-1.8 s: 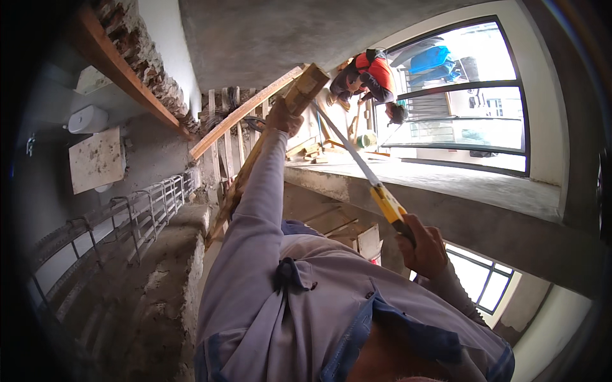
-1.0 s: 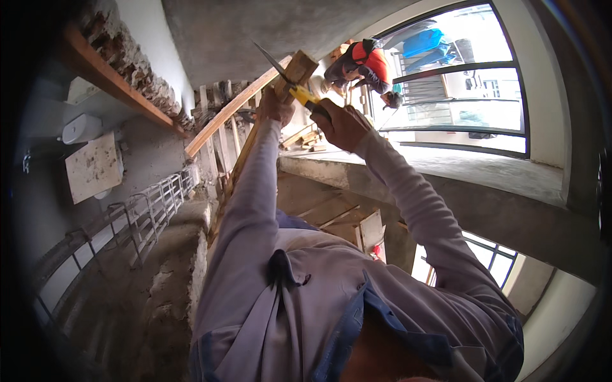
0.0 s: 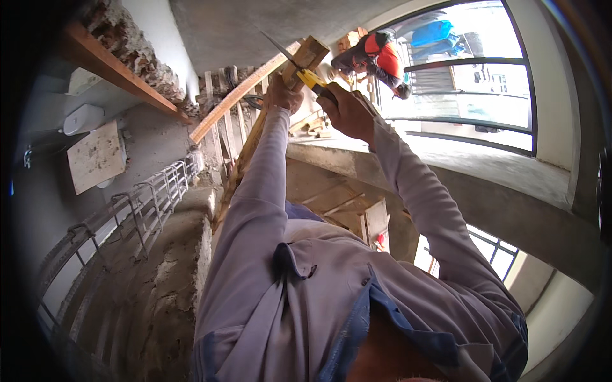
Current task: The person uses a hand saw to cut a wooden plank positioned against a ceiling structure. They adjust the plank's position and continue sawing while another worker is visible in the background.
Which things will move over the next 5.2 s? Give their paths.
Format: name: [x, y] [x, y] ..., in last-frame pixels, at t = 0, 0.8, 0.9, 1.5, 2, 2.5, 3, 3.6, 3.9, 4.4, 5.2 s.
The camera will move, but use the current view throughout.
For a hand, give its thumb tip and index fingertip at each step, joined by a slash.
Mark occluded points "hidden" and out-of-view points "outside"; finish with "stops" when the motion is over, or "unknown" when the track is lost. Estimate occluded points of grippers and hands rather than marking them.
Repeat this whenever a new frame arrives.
yellow-handled hand saw: [300, 70] [346, 182] [329, 180] [296, 130] [272, 99] [232, 123] [198, 153] [207, 154] [212, 154] [244, 253] [270, 281]
long wooden plank: [256, 130] [270, 127] [268, 144] [253, 221] [225, 243] [229, 281] [247, 277] [274, 343] outside outside [247, 344]
left hand: [298, 89]/[282, 80] [283, 126]/[270, 111] [286, 149]/[271, 131] [276, 221]/[236, 199] [269, 209]/[231, 176] [273, 219]/[229, 194] [285, 213]/[241, 217] [270, 326]/[260, 343] outside outside [341, 322]/[339, 323]
right hand: [330, 108]/[334, 103] [346, 191]/[350, 189] [332, 189]/[336, 186] [291, 141]/[294, 134] [274, 107]/[275, 106] [250, 114]/[247, 110] [213, 122]/[206, 123] [211, 151]/[206, 148] [217, 146]/[214, 141] [244, 206]/[235, 203] [262, 244]/[262, 248]

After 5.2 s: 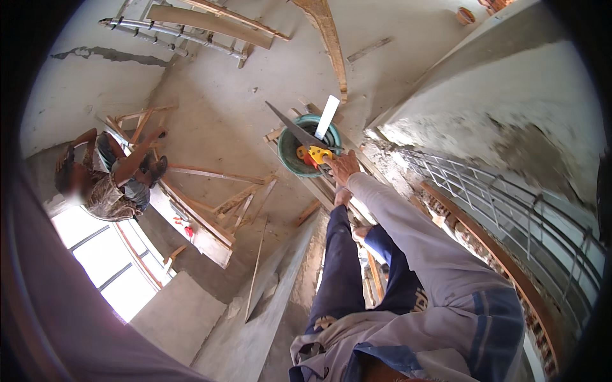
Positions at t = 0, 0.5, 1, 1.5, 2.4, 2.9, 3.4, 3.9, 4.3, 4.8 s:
yellow-handled hand saw: [308, 141] [309, 137] [331, 163] stops
long wooden plank: [325, 27] [307, 14] hidden hidden hidden hidden hidden hidden hidden hidden
left hand: [175, 207]/[174, 196] [159, 200]/[158, 184] unknown
right hand: [333, 170]/[327, 162] [333, 166]/[329, 159] [418, 228]/[419, 217] [420, 254]/[420, 257] [408, 270]/[406, 267] [407, 258]/[403, 261] [458, 232]/[486, 215] [511, 254]/[561, 220] [499, 237]/[536, 216] [507, 251]/[546, 225]

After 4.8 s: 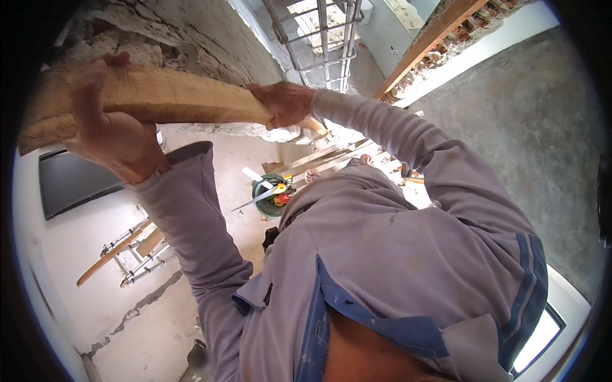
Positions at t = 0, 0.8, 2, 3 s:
long wooden plank: [201, 99] [174, 104] [204, 67] [196, 67]
left hand: [95, 77]/[107, 62] [43, 112]/[55, 72] [125, 25]/[71, 66] [109, 33]/[50, 84]
right hand: [270, 125]/[253, 96] [252, 127]/[235, 96] [254, 96]/[240, 62] [245, 99]/[237, 69]

